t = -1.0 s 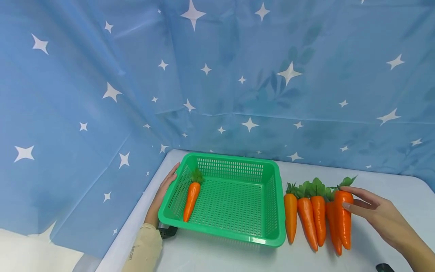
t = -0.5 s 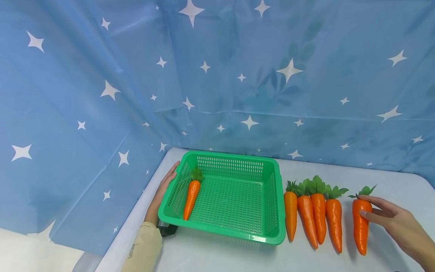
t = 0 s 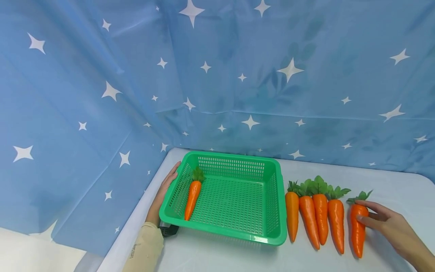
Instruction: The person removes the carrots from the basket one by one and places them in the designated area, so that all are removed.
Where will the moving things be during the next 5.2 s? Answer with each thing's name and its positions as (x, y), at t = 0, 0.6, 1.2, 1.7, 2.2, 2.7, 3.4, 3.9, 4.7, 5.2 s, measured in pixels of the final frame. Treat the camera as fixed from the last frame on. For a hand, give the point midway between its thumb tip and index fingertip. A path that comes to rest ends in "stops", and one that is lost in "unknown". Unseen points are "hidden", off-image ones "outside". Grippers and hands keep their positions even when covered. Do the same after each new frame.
orange carrot with dark green leaves: (358, 228) (351, 224) stops
right hand: (359, 210) (354, 204) (355, 206) (362, 204) (381, 195) (366, 180) (328, 167) (298, 155) (261, 145) (238, 150)

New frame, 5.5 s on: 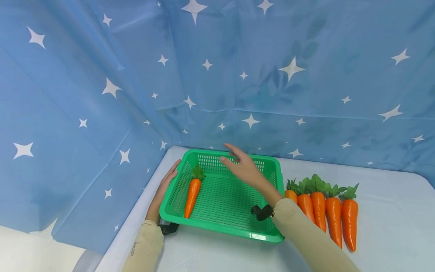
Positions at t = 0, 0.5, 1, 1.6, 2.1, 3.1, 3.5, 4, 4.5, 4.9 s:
right hand: (225, 150) (208, 161) (198, 171) (196, 177) (193, 182) (190, 185) (189, 184) (191, 184) (192, 184) (197, 177)

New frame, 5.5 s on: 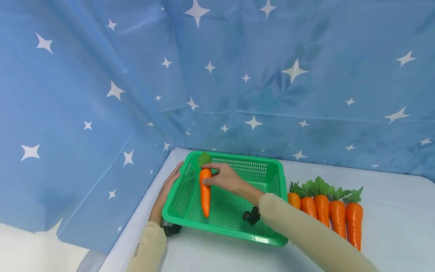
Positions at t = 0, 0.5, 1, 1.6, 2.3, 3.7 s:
orange carrot with light green leaves: (205, 191) (217, 183) (239, 181) (265, 182) (311, 195) (379, 235)
right hand: (204, 176) (216, 167) (240, 164) (268, 163) (314, 172) (385, 215)

